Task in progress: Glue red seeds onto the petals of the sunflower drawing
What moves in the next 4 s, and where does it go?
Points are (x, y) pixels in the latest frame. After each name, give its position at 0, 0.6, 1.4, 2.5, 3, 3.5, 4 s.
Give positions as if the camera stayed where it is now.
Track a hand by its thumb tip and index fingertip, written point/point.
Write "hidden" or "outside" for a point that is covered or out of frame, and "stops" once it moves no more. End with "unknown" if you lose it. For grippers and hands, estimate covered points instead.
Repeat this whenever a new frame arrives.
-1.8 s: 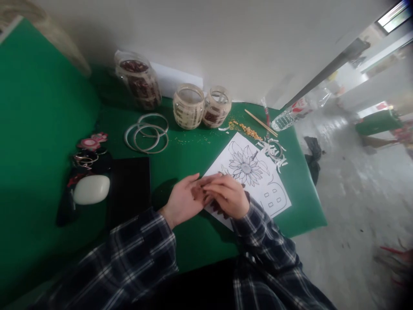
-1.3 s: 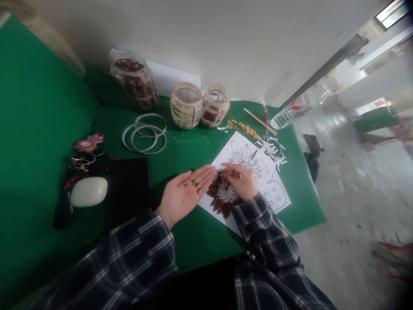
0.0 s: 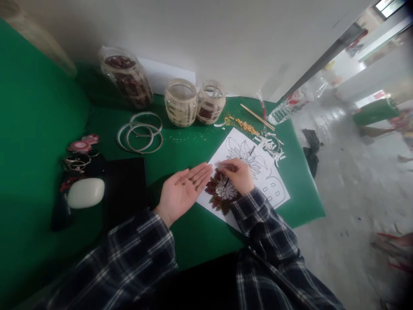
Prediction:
right hand: (218, 167)/(220, 164) (198, 194)/(198, 190) (210, 183)/(211, 184) (223, 167)/(222, 166) (224, 170)/(222, 168) stops

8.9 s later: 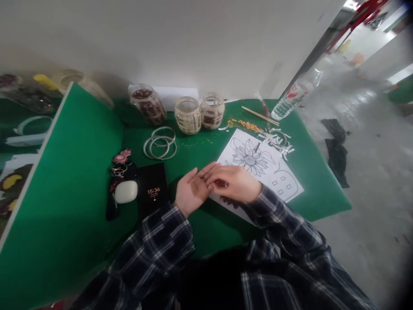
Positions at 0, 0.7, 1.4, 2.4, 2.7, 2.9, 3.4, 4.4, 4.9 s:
left hand: (200, 168)/(213, 163) (195, 169)/(205, 162) stops
right hand: (215, 182)/(212, 184) (230, 173)/(227, 173) (230, 171)/(224, 168) (230, 170)/(226, 166) (229, 169)/(227, 163) (228, 170)/(227, 164) (228, 170)/(227, 164) (230, 170)/(227, 164) (230, 171)/(225, 170)

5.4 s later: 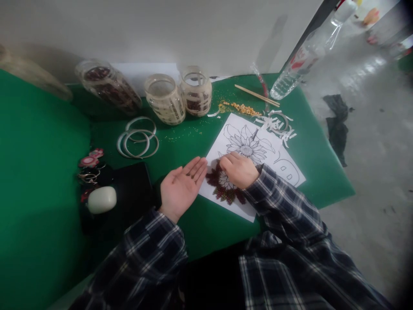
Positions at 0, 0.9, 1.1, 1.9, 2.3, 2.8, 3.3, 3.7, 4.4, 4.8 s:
right hand: (226, 163)/(223, 167) (228, 161)/(226, 166) (226, 161)/(228, 162) (224, 163)/(219, 158) (220, 161)/(221, 157) (219, 164)/(221, 159) (219, 166)/(221, 159) (218, 165)/(221, 159) (217, 164)/(220, 158) (215, 163)/(220, 160)

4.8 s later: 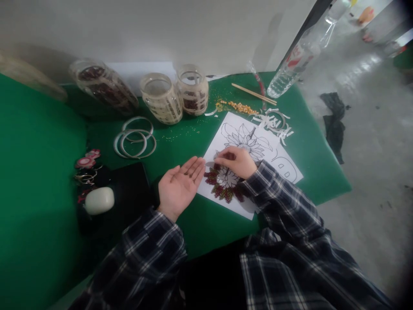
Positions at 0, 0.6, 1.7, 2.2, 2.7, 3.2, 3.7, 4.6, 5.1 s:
small handful of dark seeds: (189, 176) (190, 176) hidden (200, 180) (192, 175) stops
left hand: (181, 165)/(193, 157) (181, 164)/(196, 154) (187, 161)/(211, 159) (183, 161)/(208, 158) (178, 163)/(198, 155) stops
right hand: (213, 162)/(218, 159) (218, 154)/(222, 155) (201, 181)/(202, 180) (219, 165)/(220, 166) (221, 163)/(222, 162) (222, 165)/(221, 163) (221, 168)/(220, 166) (219, 166)/(221, 163) (219, 166)/(221, 163)

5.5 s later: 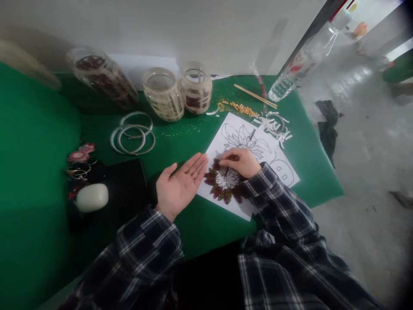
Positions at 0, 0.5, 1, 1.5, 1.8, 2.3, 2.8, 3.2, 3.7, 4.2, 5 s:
left hand: (179, 162)/(196, 154) (179, 163)/(197, 155) (179, 162)/(197, 154) (181, 160)/(204, 154) (182, 159)/(208, 155) (182, 160)/(207, 156) (177, 160)/(198, 153) stops
right hand: (218, 163)/(221, 161) (217, 164)/(220, 161) (218, 160)/(221, 160) (215, 166)/(215, 164) (204, 184)/(201, 183) (213, 174)/(213, 175) (218, 164)/(218, 164) (219, 163)/(218, 163) (216, 164)/(217, 162) (216, 162)/(218, 161) (219, 157)/(220, 157)

